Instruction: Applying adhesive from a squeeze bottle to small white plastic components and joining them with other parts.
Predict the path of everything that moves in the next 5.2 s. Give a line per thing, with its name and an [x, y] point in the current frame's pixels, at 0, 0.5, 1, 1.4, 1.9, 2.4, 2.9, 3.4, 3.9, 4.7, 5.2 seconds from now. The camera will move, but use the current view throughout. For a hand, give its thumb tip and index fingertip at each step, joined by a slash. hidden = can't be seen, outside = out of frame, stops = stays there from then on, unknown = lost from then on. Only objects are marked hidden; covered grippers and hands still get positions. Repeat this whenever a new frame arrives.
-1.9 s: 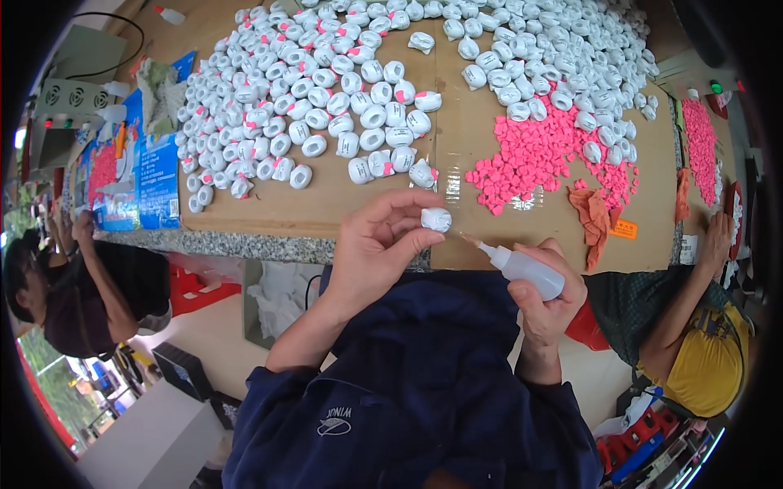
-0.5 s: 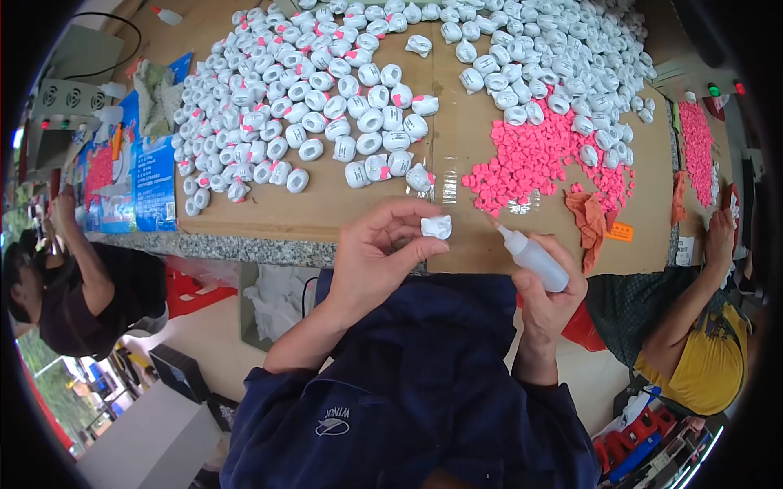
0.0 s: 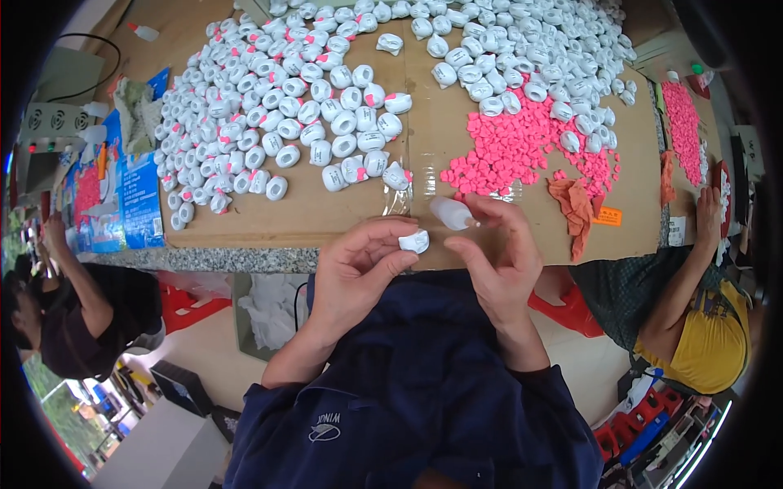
translucent glue squeeze bottle: [453, 214] [449, 214] [449, 214] [449, 214] [449, 214] [449, 215] [500, 232] [519, 251] [503, 266] [502, 262] [503, 259]
white plastic shell: [415, 241] [427, 254] [446, 269] [448, 268] [435, 249] [380, 185] stops
white plastic shell: [362, 76] [362, 76] [362, 76] [362, 76] [362, 76] [362, 76] [378, 113] [399, 166] [410, 223] stops
small pink plastic piece: hidden hidden [456, 271] [458, 265] [445, 247] [386, 183] stops
left hand: [411, 260]/[410, 224] [422, 271]/[421, 239] [436, 280]/[448, 259] [445, 275]/[455, 254] [425, 256]/[437, 237] [360, 100]/[364, 78] [356, 81]/[368, 61] [399, 178]/[401, 144] [411, 240]/[411, 206] stops
right hand: [462, 233]/[482, 203] [489, 213]/[487, 203] [463, 268]/[470, 251] [462, 261]/[467, 257] [455, 254]/[463, 248] [441, 233]/[460, 202] [478, 244]/[505, 213] [507, 262]/[523, 215] [478, 279]/[491, 238] [480, 270]/[490, 234] [484, 267]/[493, 232]

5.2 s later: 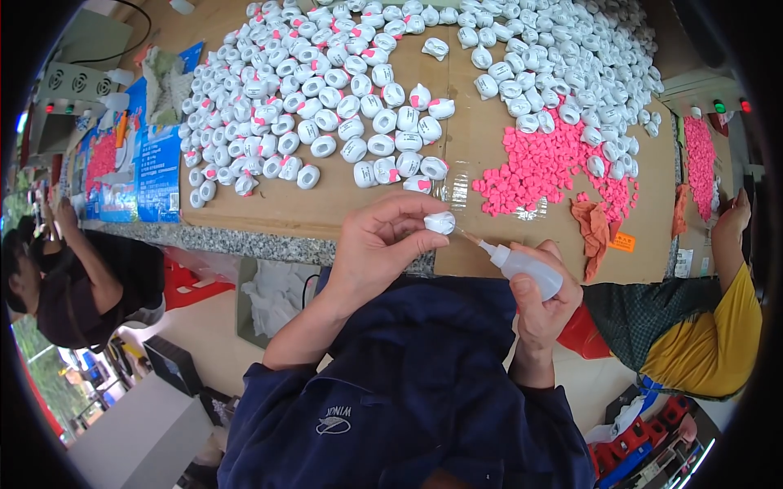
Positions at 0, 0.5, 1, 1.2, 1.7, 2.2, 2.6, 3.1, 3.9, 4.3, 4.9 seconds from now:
translucent glue squeeze bottle: [527, 271] [523, 252] [483, 222] [483, 222] [483, 222] [483, 222] [483, 222] [483, 222] [538, 265] [531, 277] [530, 275]
white plastic shell: [439, 222] [435, 227] [431, 252] [449, 260] [461, 259] [464, 268] [470, 271] [427, 198] hidden hidden hidden
white plastic shell: [436, 49] [436, 49] [436, 49] [436, 49] [436, 49] [436, 49] [436, 49] [436, 49] [453, 193] [441, 220] [442, 219]
small pink plastic piece: hidden hidden hidden [527, 206] [502, 257] [479, 266] [479, 265] [435, 203] hidden hidden hidden
left hand: [437, 239]/[442, 207] [436, 246]/[438, 213] [426, 271]/[432, 237] [441, 279]/[447, 245] [455, 274]/[462, 245] [460, 279]/[464, 256] [463, 280]/[470, 262] [421, 214]/[427, 194] [448, 205]/[451, 168] [431, 229]/[442, 200] [435, 232]/[444, 199]
right hand: [506, 277]/[517, 245] [503, 255]/[523, 222] [514, 236]/[536, 216] [539, 217]/[543, 212] [506, 266]/[510, 255] [487, 276]/[489, 259] [484, 269]/[489, 262] [484, 266]/[497, 249] [514, 280]/[533, 238] [501, 289]/[521, 252] [505, 283]/[521, 251]

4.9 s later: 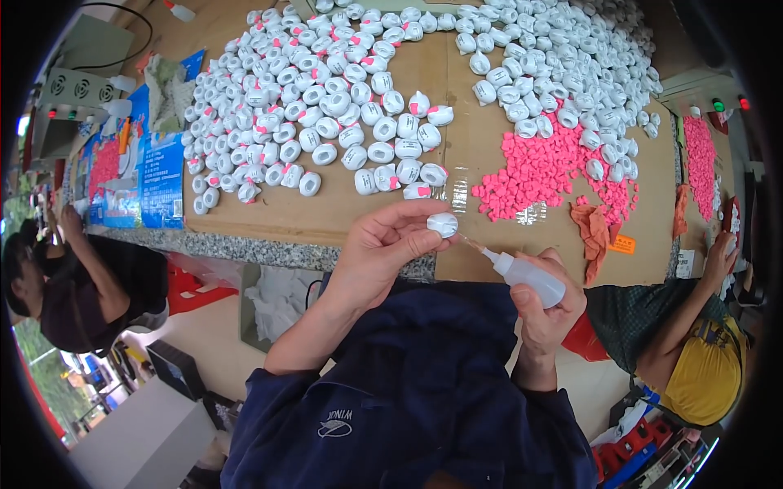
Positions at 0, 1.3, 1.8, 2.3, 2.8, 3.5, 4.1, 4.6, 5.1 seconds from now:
translucent glue squeeze bottle: [530, 280] [485, 232] [485, 232] [485, 232] [485, 232] [504, 245] [541, 288] [531, 289] [532, 283]
white plastic shell: [442, 225] [437, 254] [459, 264] [469, 275] [469, 277] hidden hidden hidden hidden
white plastic shell: [485, 92] [485, 92] [485, 92] [485, 92] [485, 92] [488, 86] [453, 236] [450, 232] [448, 231]
small pink plastic piece: hidden hidden [508, 255] [477, 281] [481, 273] hidden hidden hidden hidden
left hand: [435, 237]/[444, 205] [428, 267]/[435, 239] [452, 278]/[454, 246] [462, 287]/[469, 262] [462, 286]/[469, 265] [483, 98]/[488, 73] [447, 245]/[449, 216] [443, 246]/[451, 213] unknown
right hand: [505, 288]/[521, 256] [529, 236]/[538, 223] [515, 260]/[518, 251] [482, 284]/[489, 272] [480, 281]/[488, 272] [485, 256]/[506, 230] [507, 300]/[530, 263] [503, 298]/[520, 268] [504, 292]/[520, 262]

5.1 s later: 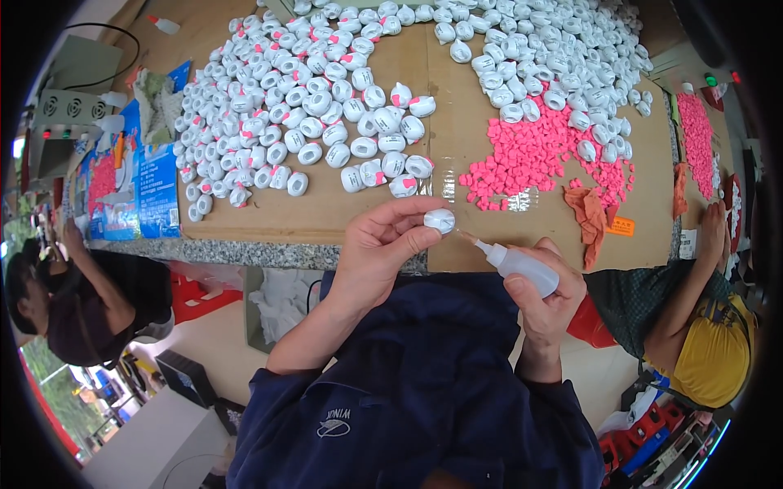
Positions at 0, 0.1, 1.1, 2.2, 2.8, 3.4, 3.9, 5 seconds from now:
translucent glue squeeze bottle: [525, 270] [523, 271] [485, 222] [485, 222] [485, 222] [534, 237] [566, 246] [538, 270]
white plastic shell: [438, 222] [438, 221] [432, 243] [466, 272] hidden hidden hidden hidden
white plastic shell: [511, 112] [511, 112] [511, 112] [511, 112] [511, 112] [511, 117] [518, 119] [447, 219]
small pink plastic piece: hidden hidden [500, 204] [476, 273] hidden hidden hidden hidden
right hand: [499, 281]/[514, 250] [499, 281]/[513, 251] [517, 217]/[523, 204] [478, 274]/[486, 266] [483, 252]/[507, 225] [508, 247]/[533, 218] [546, 257]/[557, 220] [511, 276]/[526, 245]

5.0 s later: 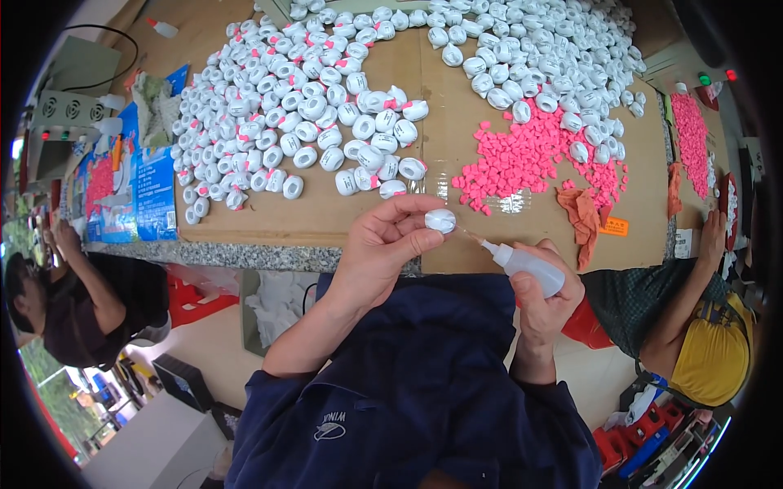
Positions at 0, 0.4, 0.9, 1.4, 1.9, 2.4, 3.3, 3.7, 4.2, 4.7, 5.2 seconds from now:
translucent glue squeeze bottle: [531, 270] [533, 268] [470, 221] [470, 220] [470, 220] [470, 220] [525, 235] [550, 269] [530, 271] stops
white plastic shell: [440, 221] [439, 222] [428, 252] [439, 252] [461, 269] [459, 268] hidden hidden hidden hidden hidden
white plastic shell: hidden hidden hidden hidden hidden hidden hidden [457, 188] [447, 220] [442, 215] [446, 221]
small pink plastic piece: hidden hidden hidden [491, 216] [468, 274] [468, 263] hidden hidden hidden hidden hidden
left hand: [435, 236]/[438, 205] [435, 239]/[436, 207] [424, 269]/[423, 237] [432, 266]/[432, 237] [448, 278]/[460, 256] [449, 274]/[459, 258] [472, 92]/[486, 75] [459, 204]/[462, 170] [452, 239]/[449, 200] [451, 236]/[446, 196] [451, 243]/[448, 204]
right hand: [504, 277]/[519, 246] [504, 277]/[521, 243] [464, 237]/[483, 208] [499, 228]/[501, 216] [477, 275]/[485, 258] [469, 267]/[475, 261] [506, 247]/[531, 215] [522, 278]/[543, 240] [504, 279]/[518, 247] stops

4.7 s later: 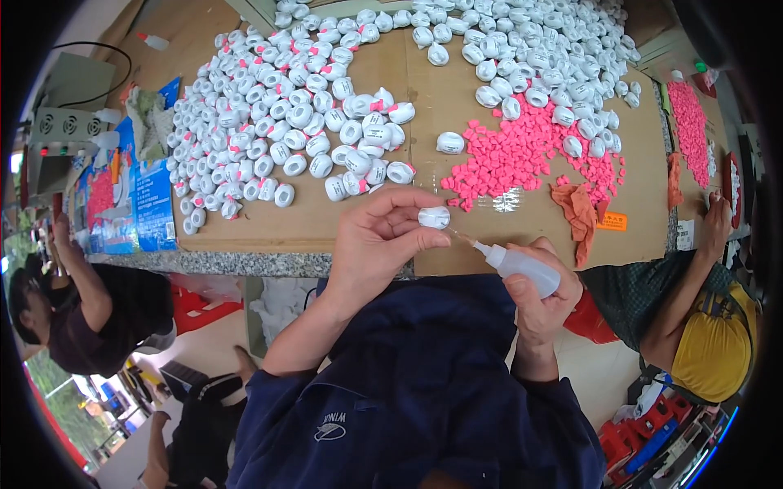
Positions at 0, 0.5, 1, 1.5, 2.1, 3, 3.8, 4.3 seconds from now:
translucent glue squeeze bottle: [526, 270] [525, 267] [477, 236] [451, 225] [451, 225] [451, 225] [513, 236] [527, 253]
white plastic shell: [433, 218] [437, 223] [420, 252] [441, 272] [450, 266] [453, 284] hidden hidden
white plastic shell: [450, 143] [450, 143] [450, 143] [450, 143] [450, 143] [450, 143] [450, 133] [419, 188]
small pink plastic piece: hidden hidden hidden hidden [487, 252] [462, 277] hidden hidden
left hand: [442, 239]/[436, 198] [443, 245]/[439, 206] [420, 269]/[424, 234] [436, 289]/[437, 257] [447, 283]/[445, 251] [447, 294]/[451, 276] [443, 149]/[460, 123] [410, 197]/[416, 153]
right hand: [499, 278]/[514, 245] [500, 276]/[514, 245] [469, 249]/[486, 217] [536, 202]/[541, 187] [499, 258]/[501, 245] [465, 283]/[471, 273] [492, 251]/[516, 214] [505, 262]/[524, 223]

